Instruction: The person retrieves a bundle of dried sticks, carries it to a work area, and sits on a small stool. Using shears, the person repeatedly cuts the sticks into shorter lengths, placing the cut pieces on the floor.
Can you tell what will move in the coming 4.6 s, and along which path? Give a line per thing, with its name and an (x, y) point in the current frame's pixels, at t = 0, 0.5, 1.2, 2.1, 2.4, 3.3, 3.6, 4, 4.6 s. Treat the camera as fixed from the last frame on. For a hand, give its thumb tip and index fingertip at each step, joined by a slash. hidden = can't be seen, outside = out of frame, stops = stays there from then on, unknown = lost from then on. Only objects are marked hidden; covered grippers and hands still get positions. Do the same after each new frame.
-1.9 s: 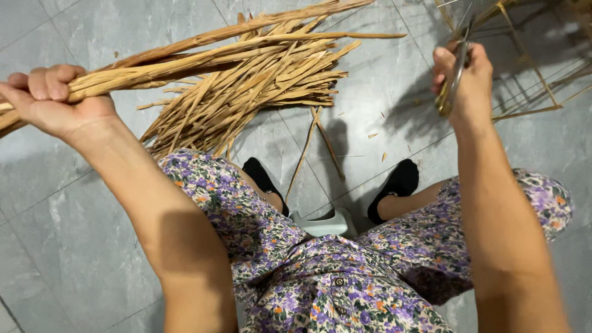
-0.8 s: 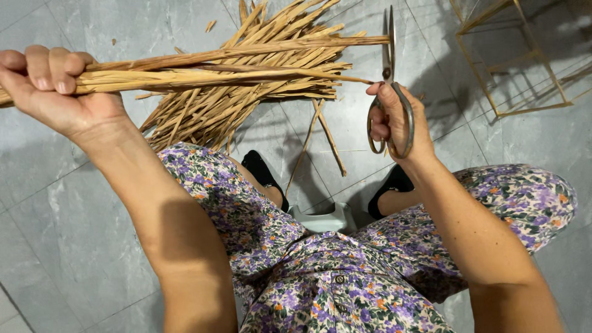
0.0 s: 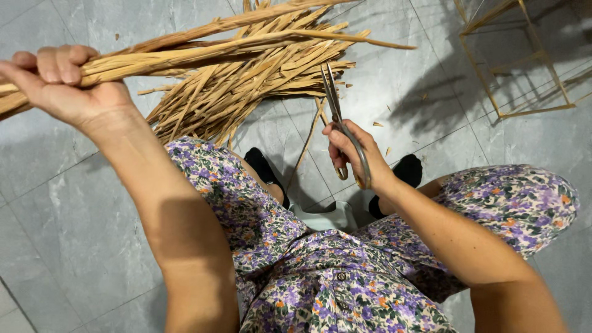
metal shears: (339, 127) (338, 113) (341, 107) (354, 106) (358, 65) (480, 52) (469, 99) (440, 125) outside
bundle of long dried stalks: (166, 57) (177, 54) (178, 58) (175, 53) (261, 41) (506, 95) (471, 121) (434, 138) (440, 103)
left hand: outside/(16, 58) (5, 48)/(49, 51) (19, 49)/(64, 52) (54, 29)/(97, 36) (259, 15)/(290, 17) (285, 4)/outside (280, 15)/(288, 6) (275, 3)/(277, 0) unknown
right hand: (333, 132)/(326, 134) (333, 121)/(323, 124) (336, 115)/(326, 120) (328, 124)/(344, 94) (329, 87)/(355, 48) (507, 47)/(504, 45) (470, 100)/(480, 90) (437, 128)/(451, 119) (423, 25)/outside

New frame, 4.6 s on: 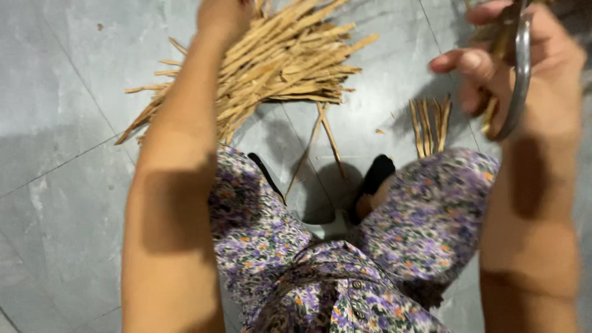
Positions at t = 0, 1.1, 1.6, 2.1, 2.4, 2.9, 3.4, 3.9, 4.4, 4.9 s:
metal shears: (514, 42) (404, 22) (410, 3) outside outside (393, 1) (390, 4) (360, 68) (344, 68) (344, 68)
small bunch of flat dried stalks: hidden (260, 32) (254, 31) (351, 63) (370, 80) (353, 105) (326, 101) (314, 93) (317, 97) (321, 97)
right hand: (459, 62)/(475, 35) (383, 45)/(388, 33) (387, 23)/(392, 11) outside outside (370, 35)/(383, 6) (370, 33)/(376, 8) (343, 90)/(350, 61) (330, 101)/(343, 66) (328, 100)/(335, 71)

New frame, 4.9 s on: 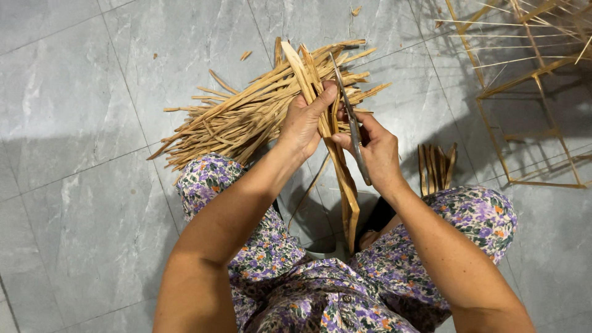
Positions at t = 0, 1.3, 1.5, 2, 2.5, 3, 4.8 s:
metal shears: (350, 113) (355, 107) (352, 108) (348, 113) (348, 112) (384, 92) (425, 89)
small bunch of flat dried stalks: (328, 134) (322, 136) (322, 137) (325, 141) (327, 141) (329, 143) (203, 109)
left hand: (331, 91)/(334, 88) (325, 91)/(331, 80) (319, 87)/(337, 94) (320, 89)/(334, 111) (322, 88)/(336, 111) (328, 91)/(344, 109) (274, 51)/(262, 45)
right hand: (334, 137)/(342, 115) (335, 128)/(355, 101) (332, 131)/(350, 102) (327, 133)/(342, 106) (330, 130)/(338, 114) (350, 111)/(366, 91) (398, 94)/(408, 81)

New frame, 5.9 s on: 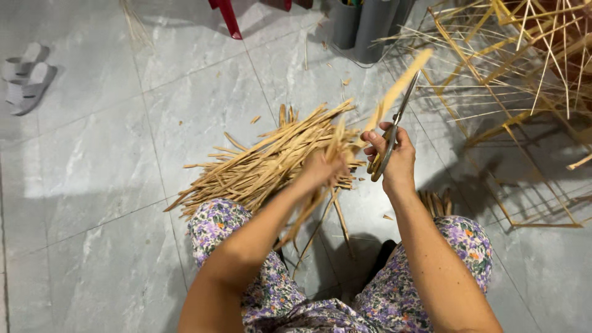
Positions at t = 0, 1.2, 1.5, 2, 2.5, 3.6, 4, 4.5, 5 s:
metal shears: (394, 125) (360, 142) (336, 161) (337, 158) (335, 158) (344, 152) (335, 159) (330, 160) (328, 160)
small bunch of flat dried stalks: (319, 185) (303, 174) (312, 176) (315, 183) stops
left hand: (344, 157)/(345, 166) (312, 149)/(317, 148) (317, 138)/(315, 136) (317, 147)/(315, 145) (317, 148)/(314, 145) (323, 156)/(319, 148) (314, 153)/(312, 146) (315, 155)/(314, 152) (316, 155)/(310, 153)
right hand: (370, 133)/(380, 126) (341, 162)/(352, 145) (321, 178)/(332, 157) (321, 176)/(336, 152) (319, 176)/(329, 159) (326, 171)/(335, 157) (318, 178)/(337, 155) (312, 182)/(338, 155) (311, 183)/(335, 156)

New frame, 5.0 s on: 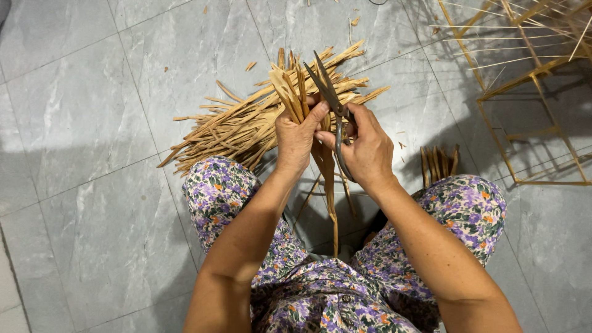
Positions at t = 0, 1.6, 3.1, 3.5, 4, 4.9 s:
metal shears: (338, 111) (421, 91) (425, 79) (391, 92) (356, 102) (353, 103)
small bunch of flat dried stalks: (319, 143) (191, 111) (335, 132) (332, 129) (322, 131) (323, 131)
left hand: (322, 106)/(316, 104) (246, 40)/(238, 38) (364, 120)/(361, 105) (349, 102)/(350, 98) (340, 97)/(335, 97) (339, 98)/(334, 96)
right hand: (317, 137)/(346, 106) (411, 86)/(399, 87) (375, 100)/(402, 73) (362, 107)/(387, 81) (334, 123)/(363, 94) (332, 123)/(350, 101)

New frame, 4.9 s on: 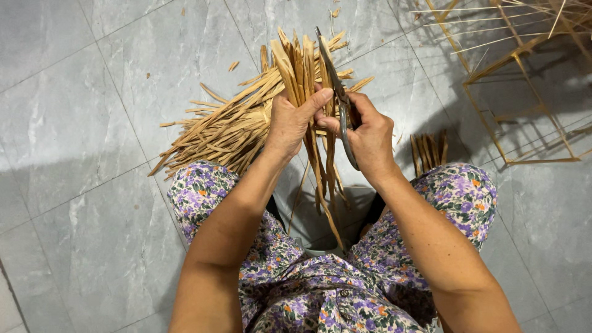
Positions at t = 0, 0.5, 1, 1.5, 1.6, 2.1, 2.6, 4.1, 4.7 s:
metal shears: (340, 97) (378, 89) (385, 88) (385, 82) (387, 81) (382, 78) (362, 87) (385, 83) (383, 77)
small bunch of flat dried stalks: (312, 128) (284, 99) (214, 121) (263, 122) (261, 118) (305, 106) (314, 130) (293, 151) (281, 162)
left hand: (326, 93)/(321, 91) (289, 65)/(299, 73) (271, 55)/(262, 56) (282, 100)/(282, 96) (282, 98)/(281, 95) (330, 75)/(327, 60) (331, 110)/(333, 95) (293, 124)/(290, 124) (293, 142)/(294, 139)
right hand: (320, 119)/(337, 95) (361, 93)/(361, 92) (372, 88)/(364, 86) (369, 87)/(372, 80) (370, 88)/(373, 80) (362, 87)/(371, 78) (340, 100)/(356, 84) (372, 87)/(369, 85) (372, 82)/(365, 78)

